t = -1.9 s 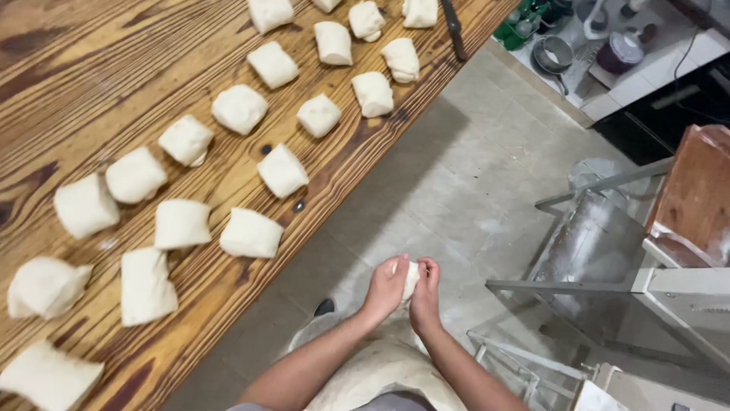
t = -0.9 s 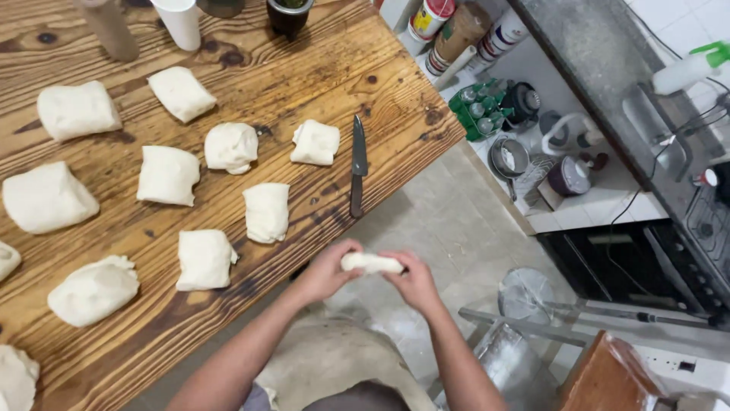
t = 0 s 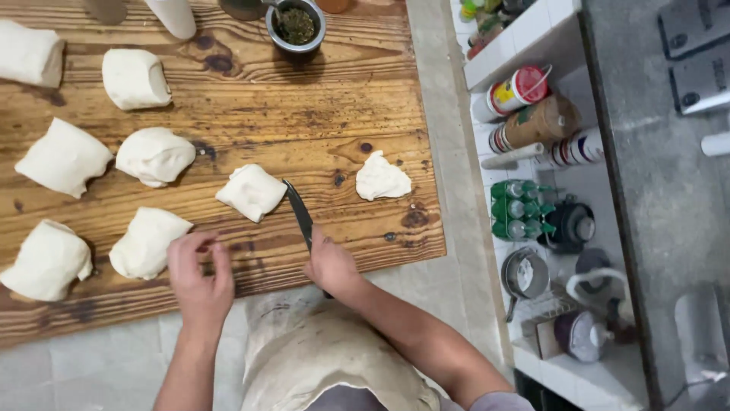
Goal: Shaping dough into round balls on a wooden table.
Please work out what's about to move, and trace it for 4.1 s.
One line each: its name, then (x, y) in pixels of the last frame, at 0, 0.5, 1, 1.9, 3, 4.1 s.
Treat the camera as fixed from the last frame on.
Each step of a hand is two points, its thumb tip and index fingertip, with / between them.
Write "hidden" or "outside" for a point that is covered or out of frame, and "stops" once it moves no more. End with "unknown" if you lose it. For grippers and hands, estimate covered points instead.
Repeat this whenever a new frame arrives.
kitchen knife with dark handle: (307, 228) (417, 233) (386, 195) (429, 226) (411, 209) (376, 212)
small piece of white dough: (382, 178) (385, 179) (383, 182) (381, 189) (383, 198) (367, 203)
left hand: (218, 246)/(217, 235) (383, 216)/(388, 177) (377, 200)/(360, 167) (398, 203)/(365, 174) (376, 178)/(378, 176) (372, 127)/(375, 138)
right hand: (308, 265)/(316, 243) (420, 259)/(420, 255) (394, 215)/(396, 212) (430, 242)/(433, 248) (418, 229)/(422, 231) (383, 232)/(390, 231)

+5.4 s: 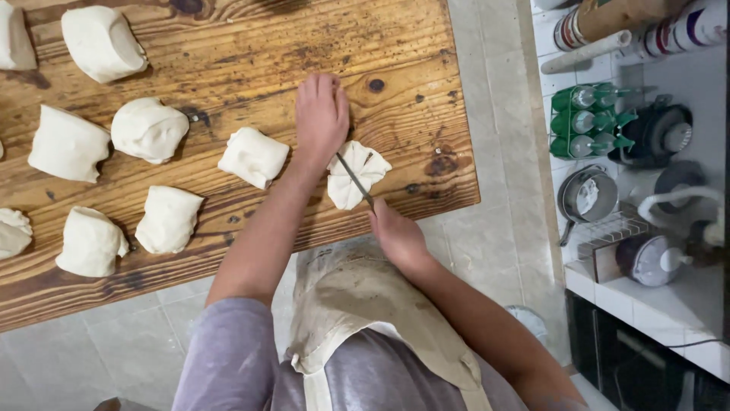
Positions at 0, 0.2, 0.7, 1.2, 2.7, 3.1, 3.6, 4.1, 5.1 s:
kitchen knife with dark handle: (362, 190) (361, 189) (376, 183) (418, 163) stops
small piece of white dough: (357, 175) (357, 175) (357, 175) (363, 190) (358, 197) (366, 199) (362, 207) (324, 206) (326, 192)
left hand: (339, 89)/(338, 88) (350, 104)/(344, 99) (323, 93)/(327, 90) (354, 178)/(338, 162) (358, 218)/(335, 180) (376, 210)/(359, 177) (363, 215)/(351, 182) (340, 222)/(311, 184) (322, 191)/(316, 165)
right hand: (368, 215)/(379, 219) (376, 219)/(378, 208) (384, 207)/(395, 201) (423, 196)/(437, 168) (384, 214)/(375, 165) (378, 208)/(370, 176) (371, 213)/(379, 194) (391, 205)/(400, 189) (357, 173)/(349, 152)

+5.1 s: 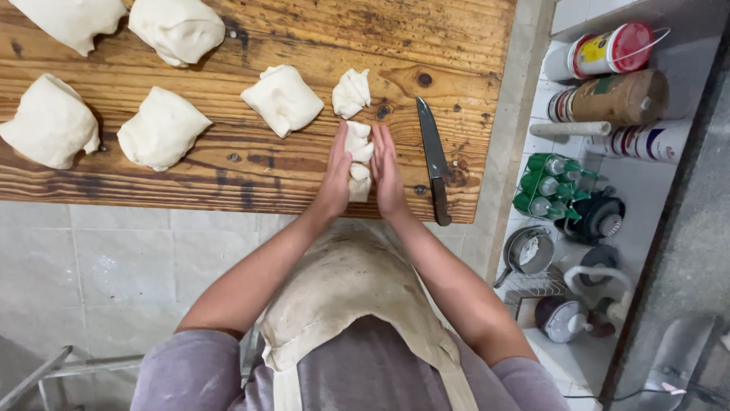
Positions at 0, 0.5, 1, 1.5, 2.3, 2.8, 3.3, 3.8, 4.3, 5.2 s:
kitchen knife with dark handle: (435, 160) (435, 160) (435, 160) (434, 167) (353, 109) (353, 121) (352, 135) (354, 147) (434, 144) (430, 152)
small piece of white dough: (359, 154) (357, 137) (359, 131) (359, 137) (361, 108) (356, 129) (358, 133) (354, 126) (355, 116) (355, 116)
left hand: (346, 154)/(347, 125) (341, 117)/(347, 95) (355, 199)/(348, 156) (336, 155)/(340, 126) (356, 109)/(352, 68) (356, 110)/(353, 70) (347, 133)/(352, 95) (351, 156)/(352, 121) (332, 183)/(326, 148) (324, 205)/(321, 188)
right hand: (390, 148)/(383, 125) (400, 92)/(379, 74) (378, 165)/(379, 144) (431, 198)/(445, 182) (343, 155)/(361, 118) (349, 170)/(360, 129) (348, 199)/(355, 152) (344, 198)/(355, 165) (417, 196)/(432, 163) (404, 186)/(407, 178)

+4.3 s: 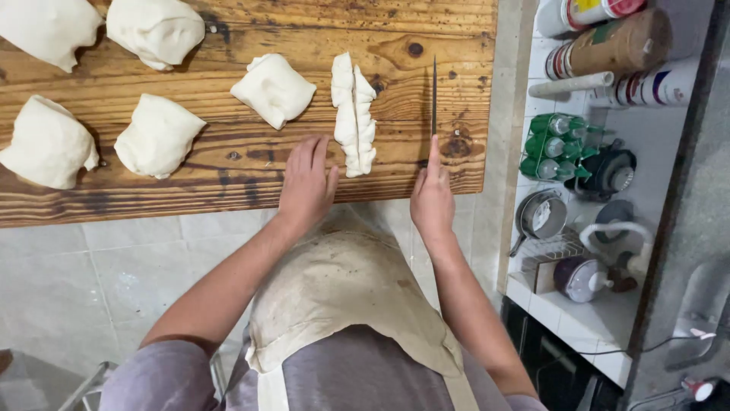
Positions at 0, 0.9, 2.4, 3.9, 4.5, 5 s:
small piece of white dough: (354, 116) (354, 116) (354, 116) (354, 116) (354, 116) (356, 99)
left hand: (338, 171)/(326, 137) (332, 195)/(327, 178) (151, 158)/(126, 125) (198, 147)/(199, 133) (65, 50)/outside (246, 108)/(246, 79)
right hand: (424, 173)/(435, 137) (409, 165)/(411, 157) (317, 118)/(305, 91) (216, 153)/(212, 132) (126, 33)/outside (342, 126)/(364, 95)

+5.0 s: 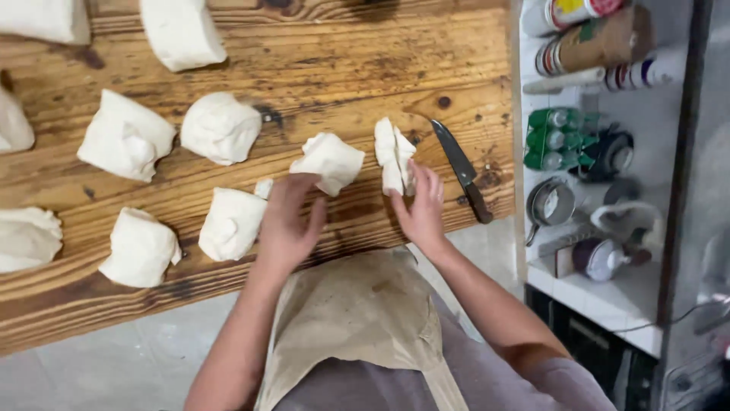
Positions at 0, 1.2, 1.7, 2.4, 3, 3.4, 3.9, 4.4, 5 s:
small piece of white dough: (395, 158) (358, 173) (398, 150) (398, 150) (392, 151) (405, 166) stops
left hand: (322, 202)/(319, 177) (360, 173)/(352, 154) (228, 150)/(213, 132) outside (379, 145)/(379, 142) (381, 234)/(379, 233) (68, 304)/(47, 297) (3, 300)/outside (305, 265)/(312, 242)
right hand: (393, 191)/(410, 161) (371, 163)/(361, 159) (286, 133)/(285, 116) (272, 61)/outside (381, 167)/(387, 146) (395, 210)/(387, 204) (231, 224)/(212, 207) (21, 181)/outside (394, 191)/(432, 168)

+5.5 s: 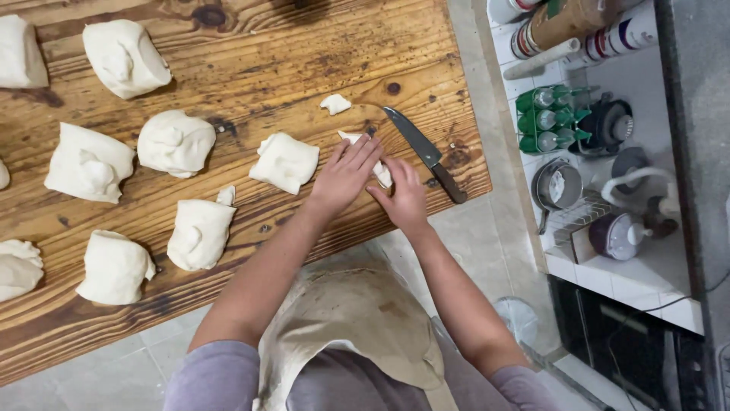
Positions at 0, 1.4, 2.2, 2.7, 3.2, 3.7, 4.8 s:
small piece of white dough: (374, 163) (359, 154) (359, 154) (359, 154) (370, 153) (354, 126) (354, 126)
left hand: (371, 173)/(381, 150) outside outside (95, 271)/(94, 247) (365, 184)/(375, 154) (353, 191)/(355, 178) outside
right hand: (368, 188)/(383, 158) (37, 253)/(25, 246) outside (350, 170)/(386, 149) (377, 172)/(381, 162) (362, 196)/(361, 180) outside

